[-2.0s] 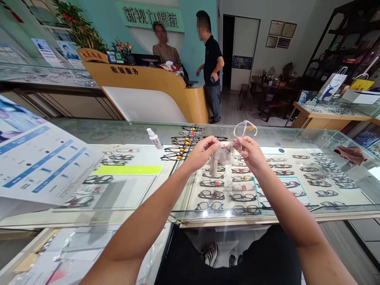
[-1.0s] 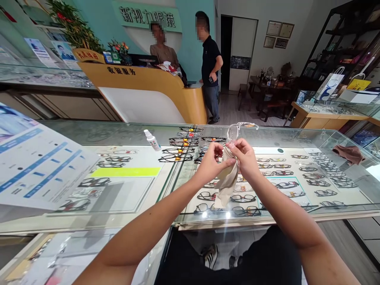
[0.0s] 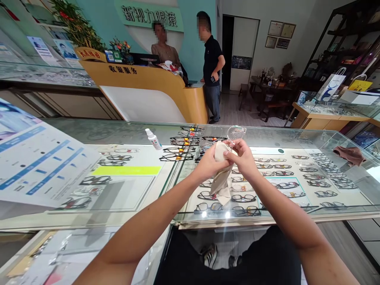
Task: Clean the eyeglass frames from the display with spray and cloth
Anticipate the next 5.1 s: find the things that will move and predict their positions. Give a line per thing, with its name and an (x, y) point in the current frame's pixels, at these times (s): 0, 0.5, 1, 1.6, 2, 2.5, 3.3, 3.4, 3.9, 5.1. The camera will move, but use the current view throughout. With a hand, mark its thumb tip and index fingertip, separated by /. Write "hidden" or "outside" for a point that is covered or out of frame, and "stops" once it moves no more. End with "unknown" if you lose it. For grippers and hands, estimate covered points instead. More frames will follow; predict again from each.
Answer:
beige cleaning cloth: (222, 170) (220, 168) (219, 169) (219, 170) (220, 168) (227, 164) (221, 168) (224, 168) (221, 166) (222, 166)
left hand: (235, 162)/(230, 143) (232, 149)/(230, 145) (231, 148)/(227, 147) (228, 146)/(224, 147) (225, 143)/(223, 152) (233, 158)/(229, 150) (224, 143)/(221, 152) (224, 144)/(222, 153) (228, 145)/(224, 148) (225, 145)/(224, 147)
right hand: (222, 151)/(232, 146) (226, 145)/(228, 144) (226, 146)/(227, 146) (226, 147)/(227, 147) (226, 146)/(230, 147) (231, 141)/(229, 144) (223, 147)/(214, 142) (226, 144)/(216, 142) (226, 145)/(212, 144) (226, 149)/(216, 138)

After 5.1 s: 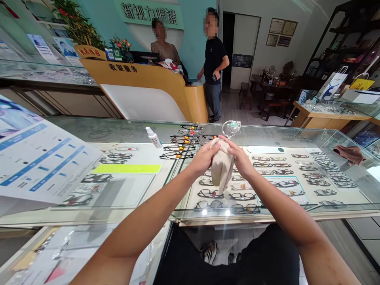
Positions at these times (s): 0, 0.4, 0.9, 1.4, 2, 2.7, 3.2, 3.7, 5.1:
clear-framed eyeglasses: (227, 136) (228, 140) (228, 137) (229, 135) (223, 144) (222, 146) stops
beige cleaning cloth: (222, 165) (221, 166) (224, 160) (221, 162) (215, 154) (216, 154) (210, 161) (215, 162) (214, 165)
left hand: (225, 144)/(224, 145) (225, 142)/(223, 149) (230, 151)/(229, 144) (217, 136)/(223, 146) (216, 137)/(216, 145) (222, 143)/(220, 145) (222, 142)/(216, 147) (227, 150)/(219, 145) (223, 147)/(216, 148)
right hand: (226, 148)/(216, 137) (225, 144)/(215, 142) (229, 141)/(221, 139) (229, 140)/(223, 143) (225, 149)/(222, 156) (223, 149)/(223, 157) (220, 155)/(218, 165) (223, 151)/(220, 162) (220, 156)/(219, 166)

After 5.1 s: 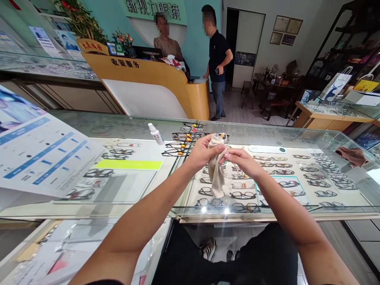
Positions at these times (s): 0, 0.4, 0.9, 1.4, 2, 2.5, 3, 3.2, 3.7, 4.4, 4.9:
clear-framed eyeglasses: (225, 146) (231, 152) (241, 140) (251, 129) (246, 131) (238, 136) (234, 136) (233, 137) (232, 139) (234, 144) (231, 65)
beige cleaning cloth: (217, 163) (220, 159) (220, 153) (242, 173) (239, 175) (239, 179) stops
left hand: (226, 145)/(218, 146) (227, 147)/(223, 143) (213, 129)/(216, 139) (243, 170)/(241, 171) (228, 163)/(231, 168) (215, 139)/(206, 153) (212, 134)/(208, 149) (214, 136)/(216, 145) (215, 137)/(210, 148) (233, 151)/(222, 122) (226, 87)/(179, 34)
right hand: (223, 154)/(221, 164) (227, 148)/(224, 158) (243, 136)/(238, 145) (255, 125)/(248, 133) (249, 128)/(244, 137) (243, 134)/(238, 144) (240, 137)/(236, 148) (240, 138)/(235, 148) (237, 140)/(234, 151) (241, 133)/(234, 150) (252, 93)/(269, 55)

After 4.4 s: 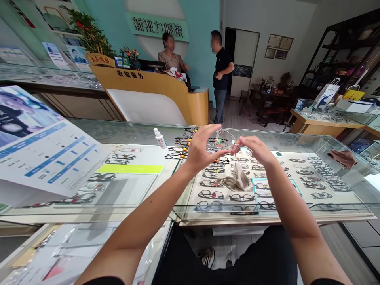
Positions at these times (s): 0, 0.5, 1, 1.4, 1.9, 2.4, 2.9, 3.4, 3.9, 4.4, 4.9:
clear-framed eyeglasses: (233, 145) (229, 80) (232, 79) (235, 79) (232, 81) (237, 82) (232, 79) (225, 83) (231, 77) (231, 78) (229, 79)
left hand: (231, 152)/(221, 126) (225, 97)/(190, 58) (226, 102)/(201, 70) (222, 98)/(202, 68) (221, 98)/(202, 72) (220, 101)/(208, 75) (223, 100)/(201, 69) (229, 102)/(189, 68) (225, 100)/(195, 67) (225, 100)/(197, 66) (234, 99)/(187, 54)
right hand: (238, 135)/(232, 151) (246, 102)/(258, 73) (253, 100)/(264, 73) (258, 99)/(265, 72) (256, 101)/(261, 75) (254, 98)/(268, 69) (250, 100)/(263, 71) (244, 103)/(249, 81) (246, 96)/(264, 67) (241, 102)/(269, 55) (272, 85)/(263, 64)

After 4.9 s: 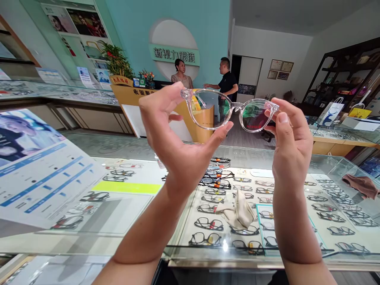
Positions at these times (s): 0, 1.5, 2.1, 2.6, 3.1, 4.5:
clear-framed eyeglasses: hidden hidden hidden (255, 122) hidden (163, 186)
left hand: (238, 131)/(187, 88) (235, 131)/(195, 95) (236, 132)/(191, 107) (217, 105)/(229, 116) (218, 105)/(238, 132) (168, 143)/(163, 156)
right hand: (282, 117)/(270, 94) (281, 113)/(263, 110) (278, 114)/(260, 113) (248, 137)/(243, 104) (247, 133)/(243, 119) (176, 187)/(180, 183)

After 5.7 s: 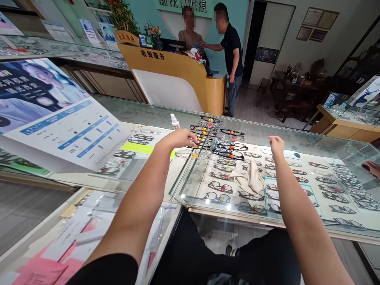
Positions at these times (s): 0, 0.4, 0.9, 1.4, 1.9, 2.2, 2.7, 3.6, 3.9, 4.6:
black-framed eyeglasses with orange tag: (191, 144) (191, 140) (240, 128) (237, 134) (240, 133) (241, 134) (242, 135) (241, 133) stops
left hand: (196, 146)/(195, 145) (194, 141)/(190, 141) (239, 128)/(233, 130) (239, 132)/(233, 134) (241, 132)/(235, 134) (242, 134)/(235, 135) (241, 137)/(237, 137) (241, 135)/(236, 136) stops
right hand: (270, 138)/(268, 138) (269, 137)/(267, 137) (267, 137)/(266, 140) (245, 135)/(246, 138) (243, 134)/(242, 138) (242, 134)/(244, 139) (242, 135)/(244, 137) (251, 134)/(251, 136) (261, 128)/(258, 126) (246, 133)/(243, 136)

